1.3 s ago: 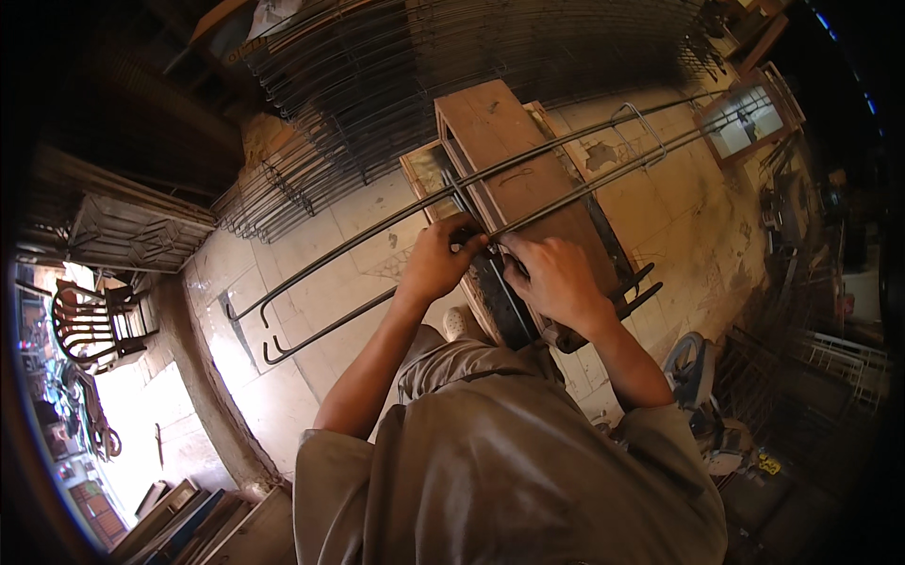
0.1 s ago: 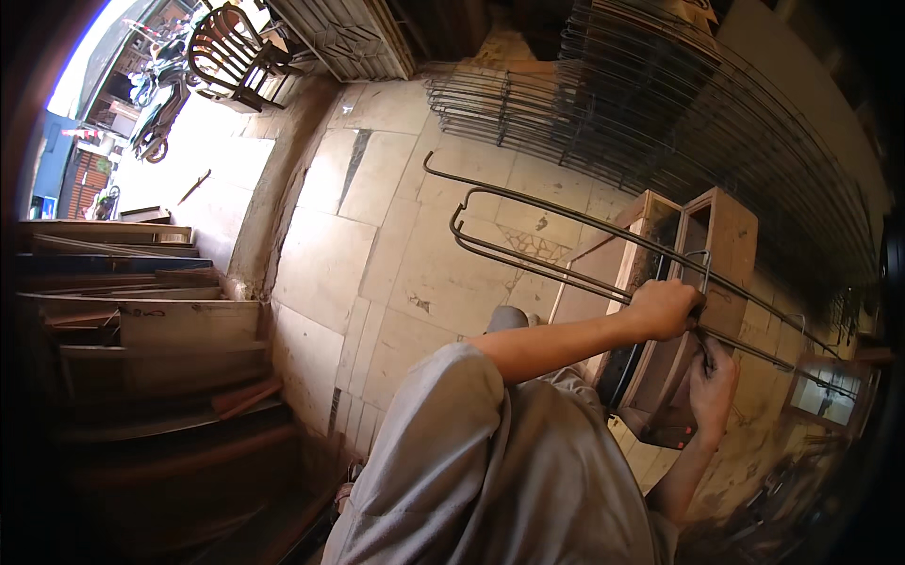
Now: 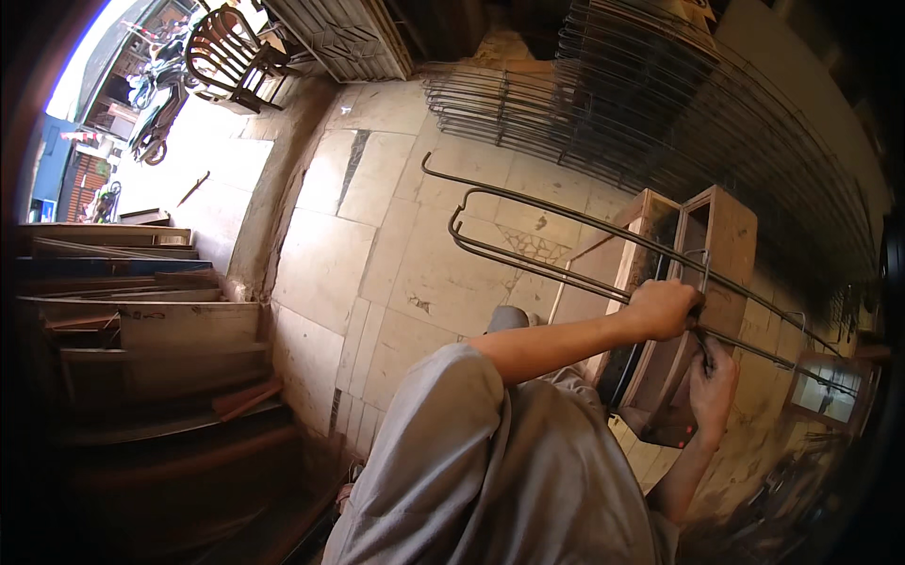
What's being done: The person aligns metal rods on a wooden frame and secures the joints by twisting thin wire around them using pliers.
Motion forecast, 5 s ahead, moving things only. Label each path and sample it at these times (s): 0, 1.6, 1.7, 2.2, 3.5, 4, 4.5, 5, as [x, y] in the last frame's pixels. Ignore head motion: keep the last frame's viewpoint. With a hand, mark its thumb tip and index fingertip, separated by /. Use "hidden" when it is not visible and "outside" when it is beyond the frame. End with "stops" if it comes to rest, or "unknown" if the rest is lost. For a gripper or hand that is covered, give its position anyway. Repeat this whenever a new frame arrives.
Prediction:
thin tie wire: [697, 329] [711, 336] [710, 332] [706, 326] [714, 337] [696, 326] [693, 328] [685, 326]
right hand: [701, 352]/[702, 333] [713, 351]/[712, 336] [713, 350]/[713, 336] [711, 344]/[713, 325] [721, 352]/[718, 337] [701, 348]/[705, 337] [697, 351]/[702, 342] [689, 348]/[693, 346]

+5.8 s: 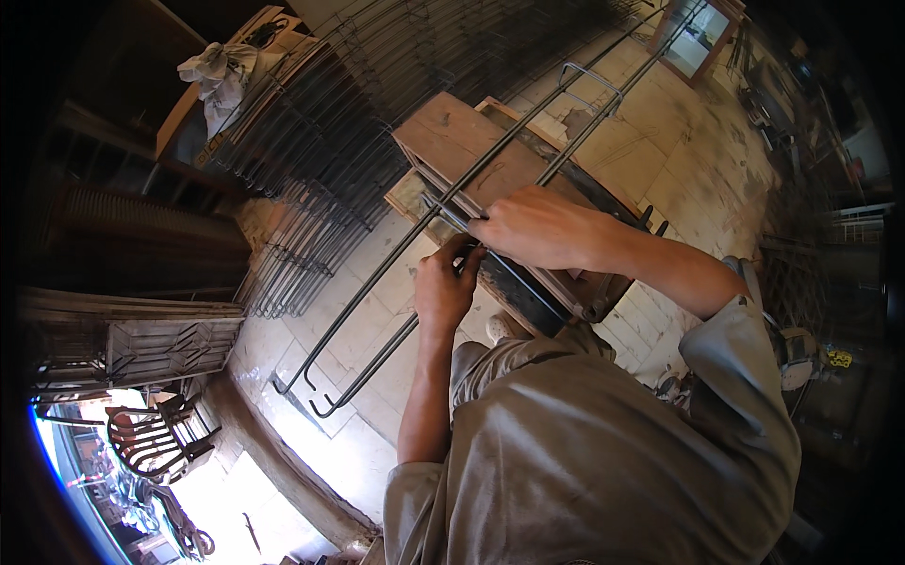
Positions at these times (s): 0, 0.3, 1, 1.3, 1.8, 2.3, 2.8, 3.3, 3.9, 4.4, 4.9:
thin tie wire: [477, 237] [478, 241] [480, 233] [484, 229] [497, 230] [492, 228] [487, 248] [485, 247] [489, 245] [493, 242] [490, 234]
right hand: [504, 237]/[500, 230] [513, 242]/[505, 233] [507, 233]/[501, 225] [491, 230]/[496, 217] [485, 221]/[495, 210] [485, 223]/[486, 209] [506, 254]/[492, 226] [494, 259]/[491, 241] [498, 263]/[495, 239] [508, 261]/[503, 241] [513, 249]/[497, 234]

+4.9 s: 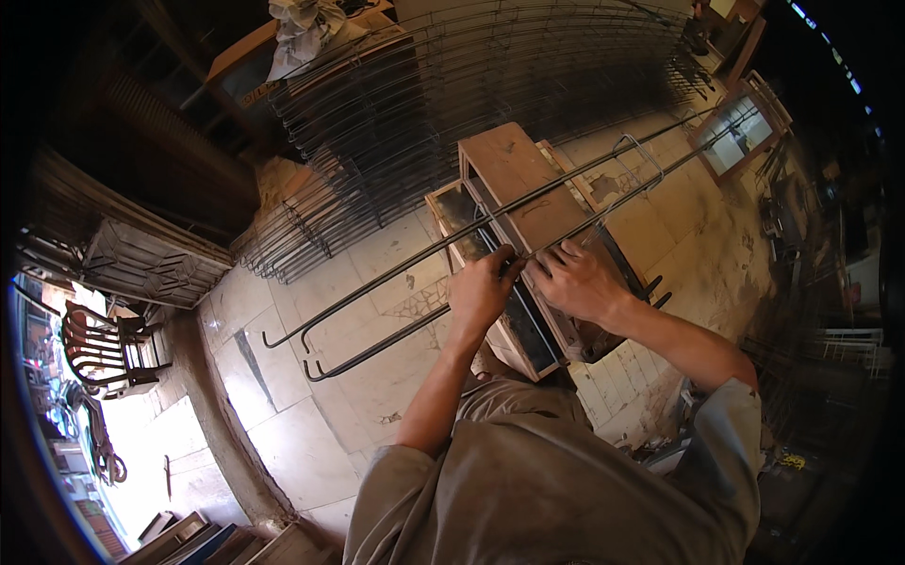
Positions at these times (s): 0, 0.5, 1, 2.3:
left hand: [520, 264]/[511, 255] [512, 268]/[501, 249] [520, 259]/[511, 260] [546, 242]/[533, 232]
right hand: [542, 276]/[533, 259] [465, 268]/[443, 261] [540, 251]/[536, 232] [567, 262]/[556, 247]

